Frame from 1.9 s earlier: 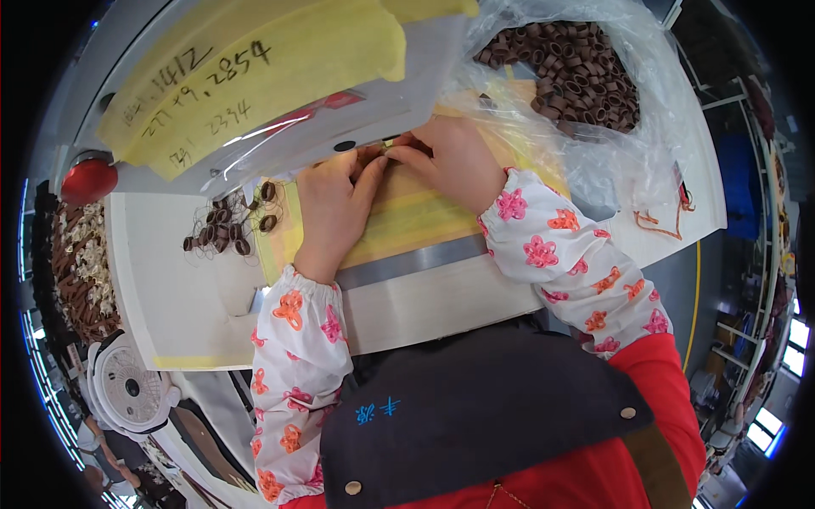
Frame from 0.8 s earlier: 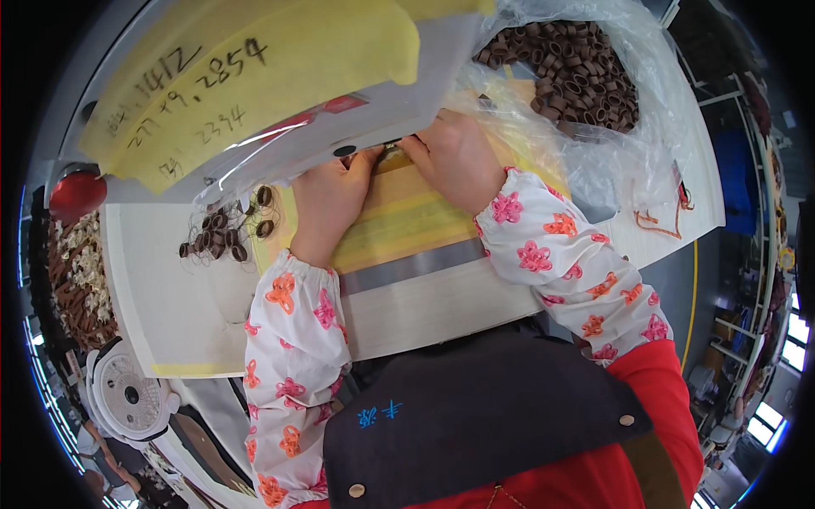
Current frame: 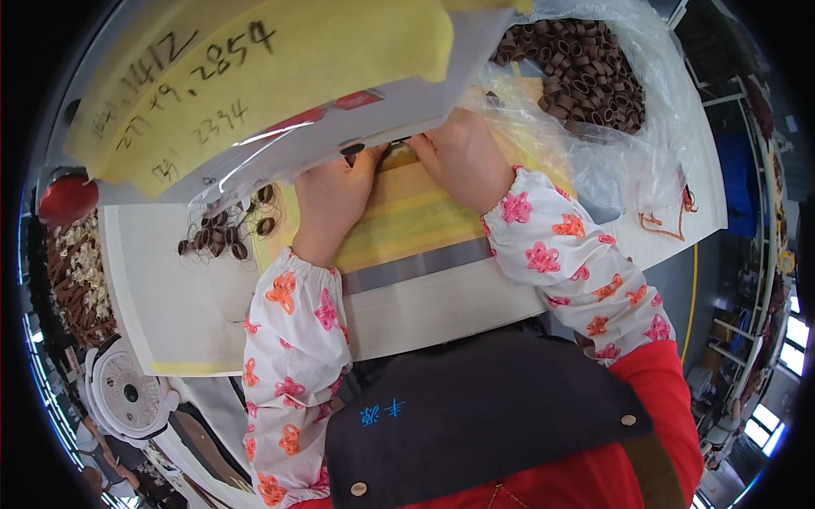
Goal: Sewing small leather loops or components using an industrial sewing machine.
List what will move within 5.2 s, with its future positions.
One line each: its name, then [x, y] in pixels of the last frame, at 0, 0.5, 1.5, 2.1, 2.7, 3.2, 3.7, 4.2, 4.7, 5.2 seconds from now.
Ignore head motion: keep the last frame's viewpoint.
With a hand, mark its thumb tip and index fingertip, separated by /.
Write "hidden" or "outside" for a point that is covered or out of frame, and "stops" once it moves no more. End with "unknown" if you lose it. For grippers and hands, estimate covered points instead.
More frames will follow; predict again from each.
brown leather loop: [396, 145] [389, 143] [393, 138] [394, 167] [382, 190] [378, 187] [307, 206] [304, 202] stops
brown leather loop: hidden hidden hidden hidden hidden hidden hidden hidden [436, 133] [417, 153]
left hand: [385, 140]/[365, 142] [382, 140]/[361, 160] [368, 190]/[392, 157] [403, 227]/[414, 202] [373, 220]/[378, 208] [357, 217]/[366, 201] [287, 207]/[281, 228] [320, 189]/[308, 164] [377, 146]/[355, 143] [380, 155]/[375, 154]
right hand: [409, 135]/[417, 132] [403, 135]/[412, 129] [419, 145]/[424, 135] [411, 171]/[417, 156] [402, 194]/[405, 182] [397, 193]/[404, 181] [399, 191]/[408, 182] [512, 50]/[506, 37] [442, 133]/[424, 120] [422, 165]/[415, 146]

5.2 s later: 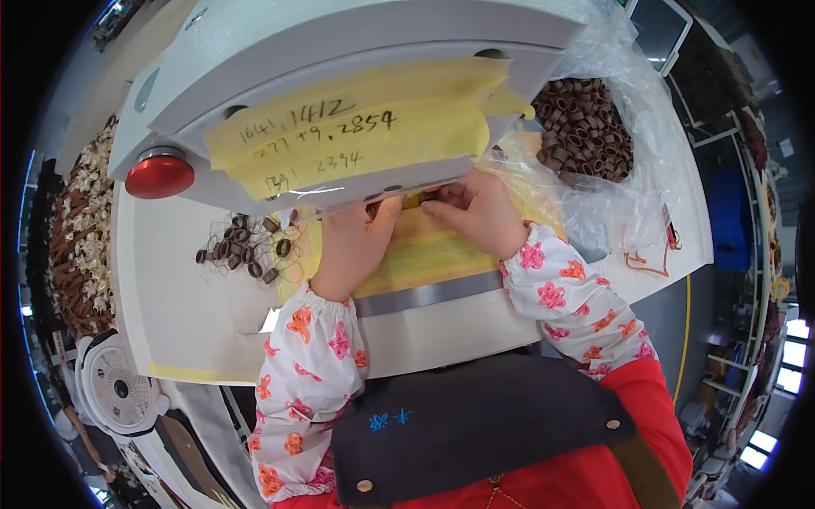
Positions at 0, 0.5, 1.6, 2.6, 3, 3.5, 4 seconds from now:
brown leather loop: [429, 196] [400, 209] [410, 186] [409, 183] [408, 175] [421, 202] [424, 205]
left hand: [397, 195]/[392, 193] [411, 214]/[402, 212] [399, 185]/[385, 173] [405, 184]/[385, 186] [403, 181]/[385, 184] [411, 245]/[421, 234] [398, 212]/[401, 199]
right hand: [433, 207]/[428, 190] [422, 224]/[415, 211] [424, 178]/[429, 177] [423, 179]/[431, 175] [424, 176]/[432, 172] [418, 213]/[419, 204] [432, 215]/[431, 210]

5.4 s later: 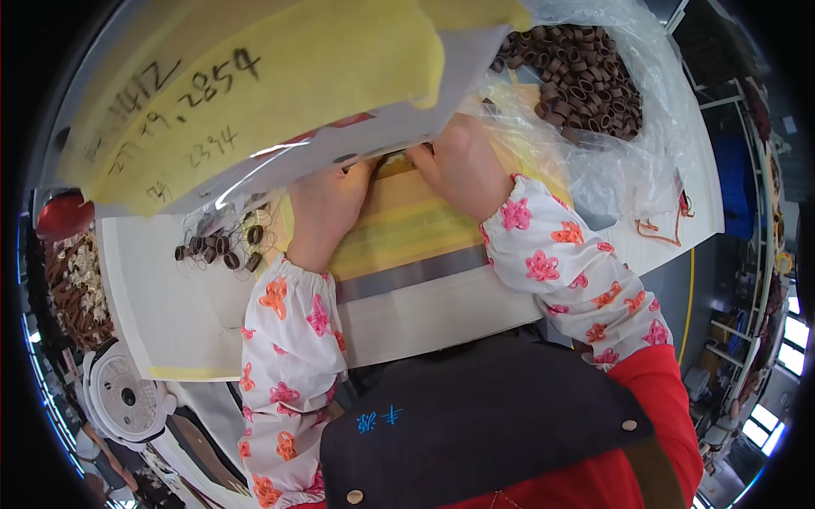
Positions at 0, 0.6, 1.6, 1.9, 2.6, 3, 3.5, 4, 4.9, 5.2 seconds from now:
brown leather loop: [392, 154] [389, 154] [281, 225] [295, 191] stops
brown leather loop: hidden hidden hidden hidden [511, 71] [410, 163] [373, 185] [392, 161] [393, 149] [394, 149]
bunch of stitched leather loops with threads: [216, 243] [216, 243] [216, 243] [196, 236] [195, 249] stops
left hand: [380, 148]/[358, 157] [384, 147]/[358, 163] [265, 219]/[262, 232] [240, 214]/[232, 197] [376, 157]/[353, 156] [377, 162]/[364, 171] [389, 193]/[382, 182] [387, 167]/[375, 158] [377, 151]/[366, 145] [381, 150]/[363, 147]
right hand: [406, 143]/[413, 138] [405, 142]/[413, 138] [492, 83]/[493, 72] [527, 63]/[520, 52] [516, 77]/[514, 65] [417, 171]/[406, 142] [398, 198]/[380, 180] [406, 164]/[408, 154] [406, 141]/[412, 138] [404, 143]/[413, 136]

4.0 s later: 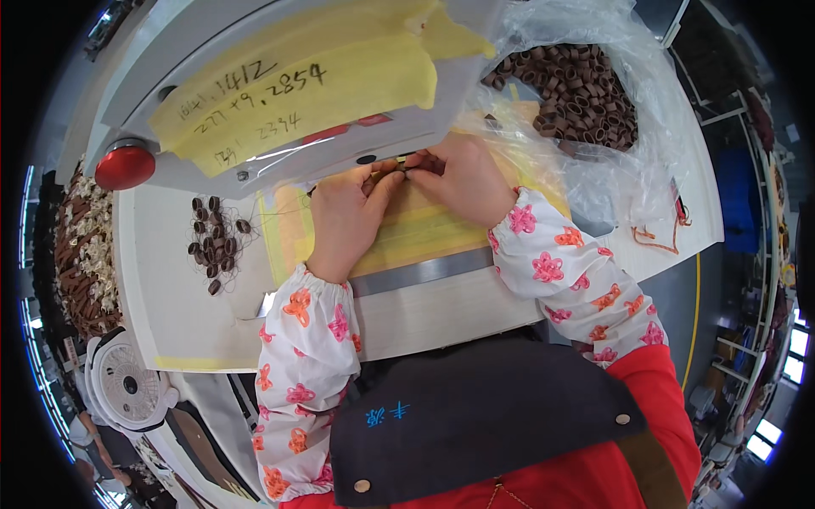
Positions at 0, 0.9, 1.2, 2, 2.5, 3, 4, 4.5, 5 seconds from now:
brown leather loop: [404, 171] [405, 160] [406, 159] [399, 153] [406, 178] [424, 195] [406, 161] [406, 163] [397, 160]
left hand: [400, 176]/[389, 168] [390, 161]/[380, 156] [394, 160]/[377, 157] [398, 157]/[375, 156] [397, 219]/[406, 205] [398, 189]/[398, 179] [396, 157]/[374, 180] [394, 157]/[374, 176] [392, 156]/[367, 182]
right hand: [416, 173]/[418, 164] [417, 152]/[422, 150] [416, 154]/[424, 148] [415, 152]/[425, 146] [405, 184]/[412, 174] [423, 209]/[428, 195] [419, 154]/[422, 151] [418, 151]/[423, 150] [412, 154]/[420, 147]

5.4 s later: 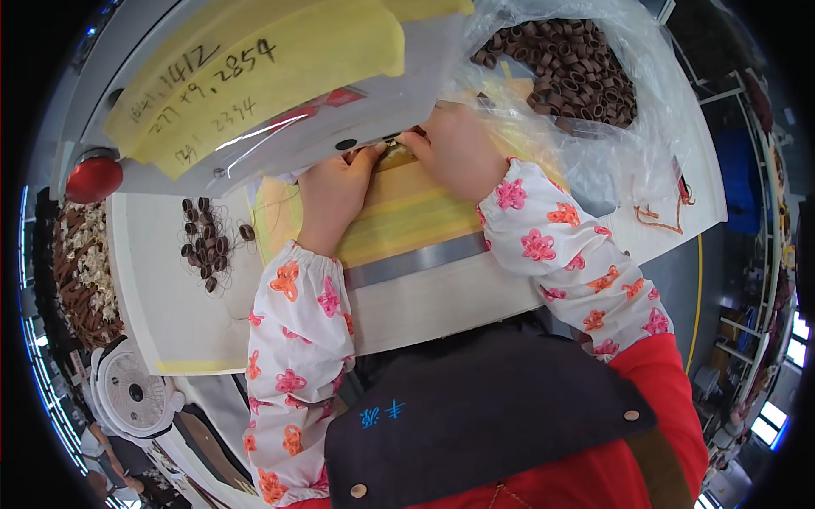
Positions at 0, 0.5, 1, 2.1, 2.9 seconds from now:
brown leather loop: [391, 140] [371, 163] hidden hidden hidden
brown leather loop: hidden hidden [483, 53] [427, 146] [402, 166]
left hand: [383, 144]/[368, 157] [359, 176]/[343, 198] [338, 182]/[330, 160] [376, 155]/[372, 161] [401, 178]/[397, 165]
right hand: [404, 138]/[413, 131] [439, 112]/[446, 104] [490, 62]/[494, 49] [430, 146]/[416, 134] [415, 173]/[398, 159]

